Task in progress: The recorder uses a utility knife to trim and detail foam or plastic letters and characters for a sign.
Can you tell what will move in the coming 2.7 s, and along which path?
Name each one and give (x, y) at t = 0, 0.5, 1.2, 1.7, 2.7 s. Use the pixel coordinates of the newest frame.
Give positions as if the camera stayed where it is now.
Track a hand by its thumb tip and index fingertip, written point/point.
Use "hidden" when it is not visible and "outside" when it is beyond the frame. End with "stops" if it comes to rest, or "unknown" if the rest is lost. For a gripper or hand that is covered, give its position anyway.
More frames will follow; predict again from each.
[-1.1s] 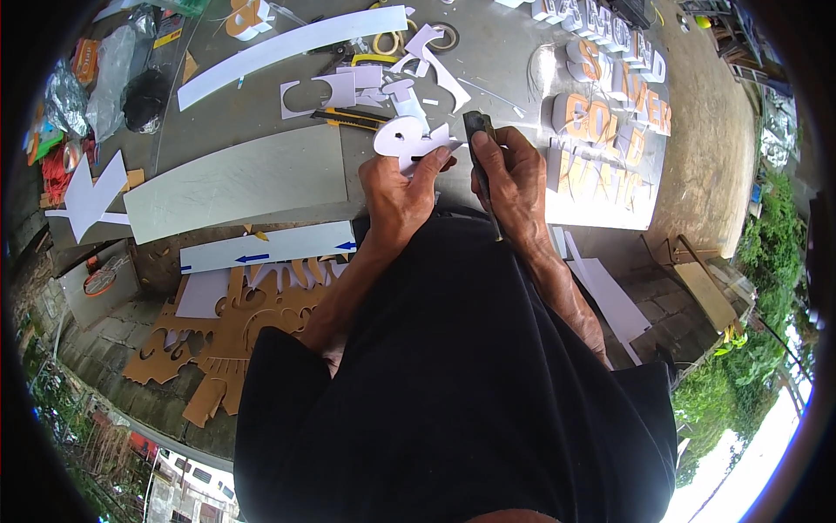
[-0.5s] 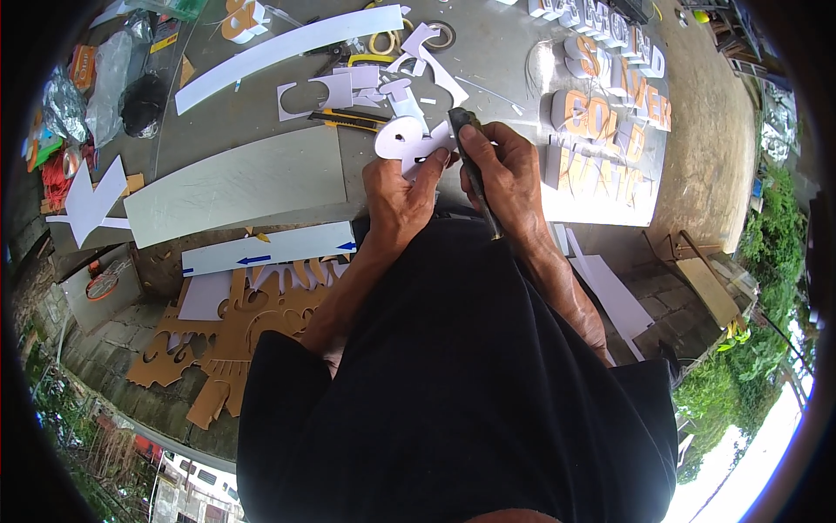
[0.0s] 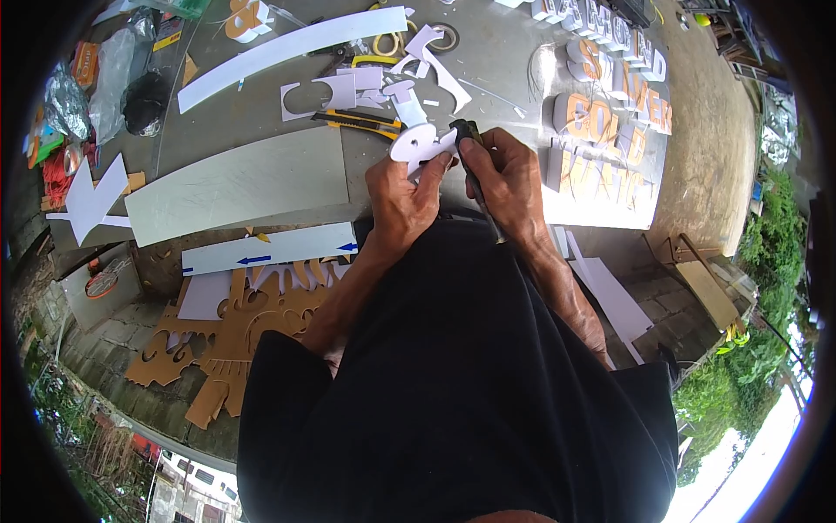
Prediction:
white foam ampersand cutout: (422, 146) (404, 146) (402, 131) (407, 121) (394, 121)
black utility knife: (475, 170) (485, 175) (474, 149) (480, 151) (462, 153)
left hand: (444, 154)/(437, 140) (439, 148)/(431, 135) (428, 138)/(426, 129) (439, 135)/(432, 125) (418, 132)/(413, 115)
right hand: (468, 143)/(465, 162) (477, 148)/(480, 167) (469, 130)/(467, 145) (480, 120)/(476, 150) (459, 125)/(459, 155)

